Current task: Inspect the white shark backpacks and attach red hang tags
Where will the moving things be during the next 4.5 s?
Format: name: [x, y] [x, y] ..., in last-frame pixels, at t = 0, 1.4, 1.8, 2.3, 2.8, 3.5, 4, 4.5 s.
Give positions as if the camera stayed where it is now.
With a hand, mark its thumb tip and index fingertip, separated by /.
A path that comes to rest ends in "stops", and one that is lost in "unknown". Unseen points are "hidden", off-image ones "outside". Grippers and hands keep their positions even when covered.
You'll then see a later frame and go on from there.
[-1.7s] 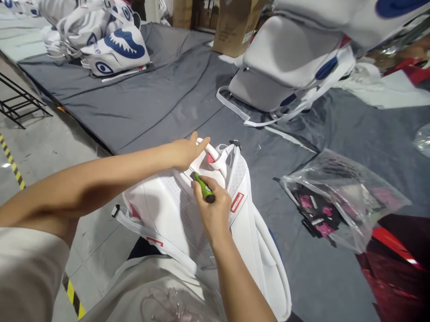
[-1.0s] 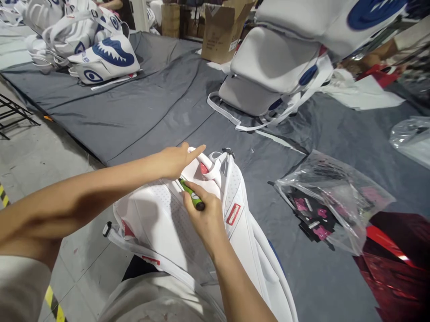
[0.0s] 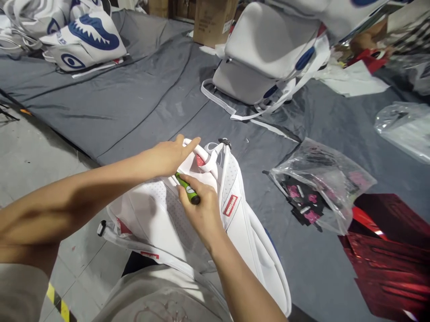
white shark backpack: [191, 224] [187, 223] [171, 220] [174, 214] [173, 214] [193, 226] [190, 222] [190, 221]
green-handled tool: [188, 189] [186, 188] [183, 190] [320, 217] [337, 237] [293, 253] [215, 185] [186, 183]
small black and pink tag: hidden hidden hidden hidden [323, 219] [237, 215] [195, 178] hidden
left hand: [172, 165]/[198, 141] [172, 164]/[196, 141] [174, 163]/[195, 142] [173, 160]/[195, 141] [173, 162]/[194, 141] [210, 215]/[222, 199] [151, 182]/[148, 162] [151, 183]/[148, 167]
right hand: [181, 189]/[178, 178] [180, 187]/[177, 178] [178, 186]/[173, 176] [314, 212]/[311, 210] [319, 220]/[322, 223] [268, 223]/[256, 226] [218, 184]/[203, 182] [193, 184]/[188, 183]

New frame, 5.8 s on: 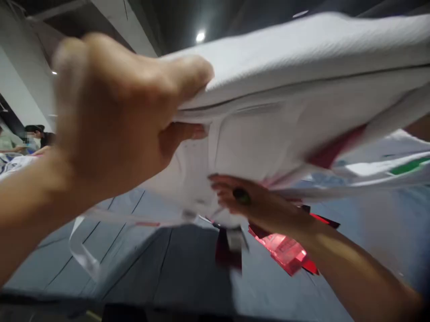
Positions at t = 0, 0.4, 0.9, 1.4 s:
white shark backpack: [262, 125] [216, 165] stops
green-handled tool: [241, 196] [259, 224] [221, 221] hidden
left hand: [215, 113]/[198, 76] [211, 178]/[215, 172] [207, 207]/[213, 202] [174, 248]/[177, 236]
right hand: [217, 195]/[209, 174] [248, 216]/[248, 215] [221, 224]/[216, 217] [217, 213]/[217, 203]

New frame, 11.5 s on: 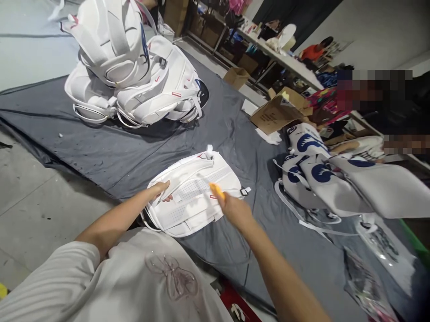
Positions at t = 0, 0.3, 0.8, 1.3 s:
orange tagging gun: [217, 192] [227, 212] [245, 226] [248, 246]
right hand: [208, 201]/[212, 209] [227, 206]/[226, 217] [250, 219]/[251, 230] [256, 241]/[251, 254]

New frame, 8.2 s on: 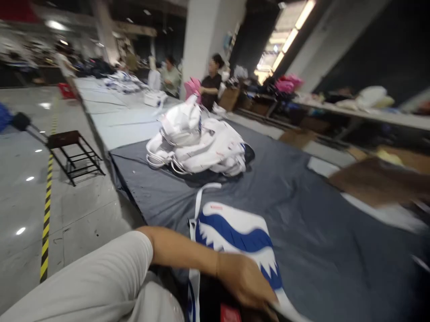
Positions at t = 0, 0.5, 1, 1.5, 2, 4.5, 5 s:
white shark backpack: [235, 255] [234, 243] [229, 236] [238, 243] [257, 250] [265, 261] [264, 260]
orange tagging gun: hidden outside outside [212, 272] [249, 303] outside [224, 296]
left hand: [261, 313]/[262, 313] [258, 257]/[247, 252] [247, 228]/[241, 232] [258, 260]/[251, 259] [266, 251]/[259, 249] [262, 265]/[253, 258] [257, 254]/[248, 247]

